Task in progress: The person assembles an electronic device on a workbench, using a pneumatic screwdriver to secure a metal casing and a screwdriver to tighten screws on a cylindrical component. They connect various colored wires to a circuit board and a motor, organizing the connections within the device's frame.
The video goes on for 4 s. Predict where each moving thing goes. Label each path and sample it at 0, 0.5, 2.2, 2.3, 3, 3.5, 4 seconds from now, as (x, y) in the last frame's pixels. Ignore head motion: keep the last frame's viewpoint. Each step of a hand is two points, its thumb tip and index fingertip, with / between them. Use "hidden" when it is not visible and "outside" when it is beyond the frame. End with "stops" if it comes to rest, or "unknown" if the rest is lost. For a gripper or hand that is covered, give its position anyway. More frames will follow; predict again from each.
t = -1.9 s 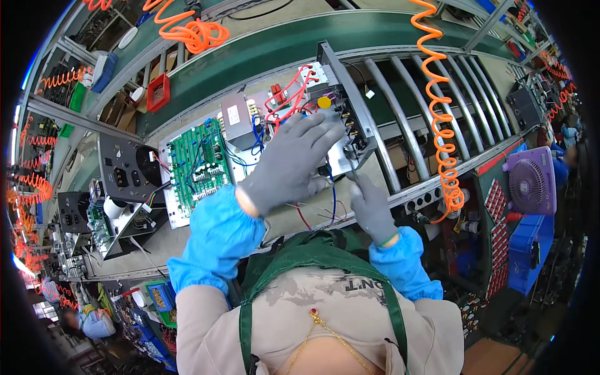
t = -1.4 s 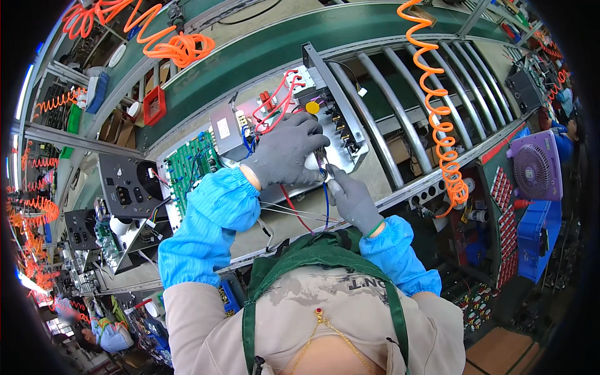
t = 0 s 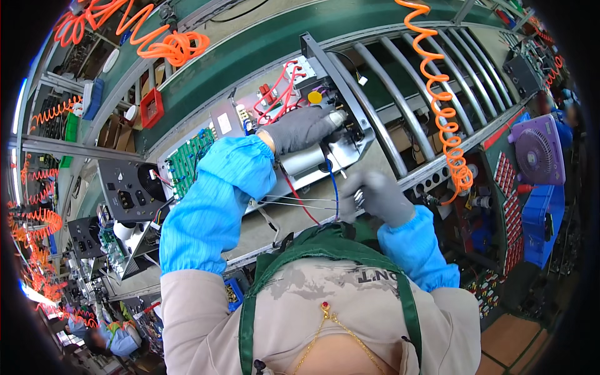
small metal hand tool: (340, 171) (331, 172) (328, 173) (331, 175) (331, 169) (341, 167) (336, 170)
right hand: (344, 185)/(337, 201) (340, 195)/(331, 206) (330, 191)/(337, 193) (330, 189)/(332, 198) (331, 192)/(328, 195) (360, 176)/(336, 191) (340, 190)/(335, 195)

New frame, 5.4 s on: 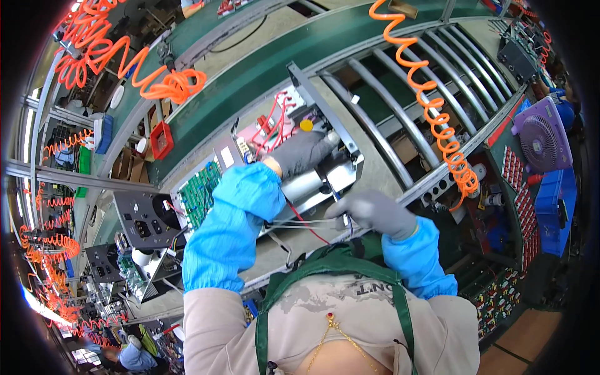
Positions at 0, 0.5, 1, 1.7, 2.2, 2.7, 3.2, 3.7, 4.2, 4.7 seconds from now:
small metal hand tool: (333, 190) (337, 187) (333, 187) (332, 184) (327, 177) (327, 176) (329, 180) (329, 177) (336, 190) (317, 181)
left hand: (334, 137)/(325, 150) (337, 135)/(327, 148) (339, 136)/(328, 148) (338, 134)/(330, 154) (341, 133)/(325, 152) (340, 133)/(326, 151) (341, 136)/(327, 154) (343, 136)/(325, 152) (340, 151)/(327, 151) (321, 183)/(331, 148)
right hand: (349, 199)/(339, 210) (349, 194)/(339, 211) (345, 190)/(338, 212) (339, 200)/(338, 210) (327, 178)/(345, 197) (327, 181)/(344, 194) (334, 192)/(331, 178) (336, 201)/(331, 190) (334, 210)/(331, 198) (324, 175)/(330, 203)

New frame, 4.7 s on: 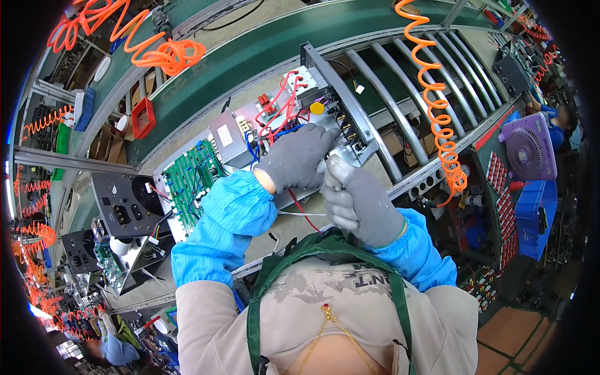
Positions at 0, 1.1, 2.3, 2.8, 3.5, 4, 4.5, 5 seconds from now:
small metal hand tool: (327, 167) (342, 161) (334, 157) hidden hidden hidden hidden hidden
thick blue wire: (343, 206) (343, 206) (343, 206) (343, 206) (343, 206) (343, 206) (343, 206) (355, 217)
thin white wire bundle: (302, 214) (302, 214) (302, 214) (302, 214) (302, 214) (302, 214) (302, 214) (322, 242)
metal device chassis with green circuit board: (260, 153) (260, 153) (260, 153) (260, 153) (260, 153) (260, 153) (259, 173) (259, 186)
left hand: (320, 170)/(333, 134) (326, 170)/(333, 161) (329, 172)/(334, 163) (345, 174)/(358, 139) (222, 314)/(222, 313) (214, 318)/(202, 318) (189, 232)/(179, 230) (291, 222)/(300, 209)
right hand: (335, 161)/(339, 191) (356, 176)/(358, 168) (343, 166)/(342, 157) (356, 159)/(346, 148) (372, 156)/(367, 130) (363, 151)/(368, 132) (357, 159)/(362, 139) (361, 199)/(351, 189)

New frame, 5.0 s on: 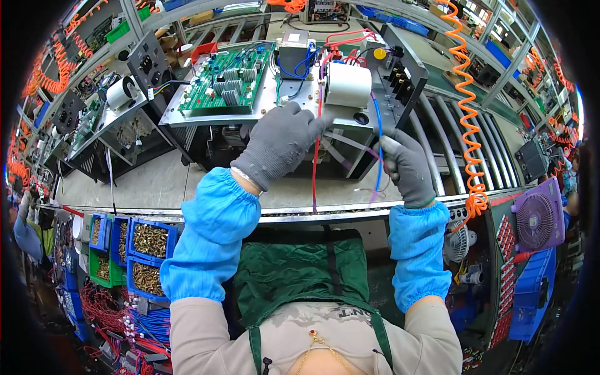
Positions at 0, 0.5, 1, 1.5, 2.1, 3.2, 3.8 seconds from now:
thick blue wire: (380, 148) (372, 142) (398, 135) (363, 136) (406, 87) (392, 106) (395, 102)
thick red wire: (317, 145) (317, 145) (317, 145) (317, 145) (356, 90) (337, 109) (343, 113)
thin white wire bundle: (337, 142) (305, 111) (274, 158) (283, 75) (261, 78) stops
left hand: (303, 135)/(324, 113) (290, 42)/(296, 41) (262, 214)/(271, 211) (289, 23)/(273, 21) (333, 162)/(338, 151) (351, 138)/(351, 142) (365, 139)/(358, 137)
right hand: (389, 138)/(379, 134) (384, 138)/(372, 141) (398, 146)/(391, 149) (313, 163)/(311, 163) (387, 97)/(388, 99) (383, 116)/(383, 105) (382, 120)/(386, 110)

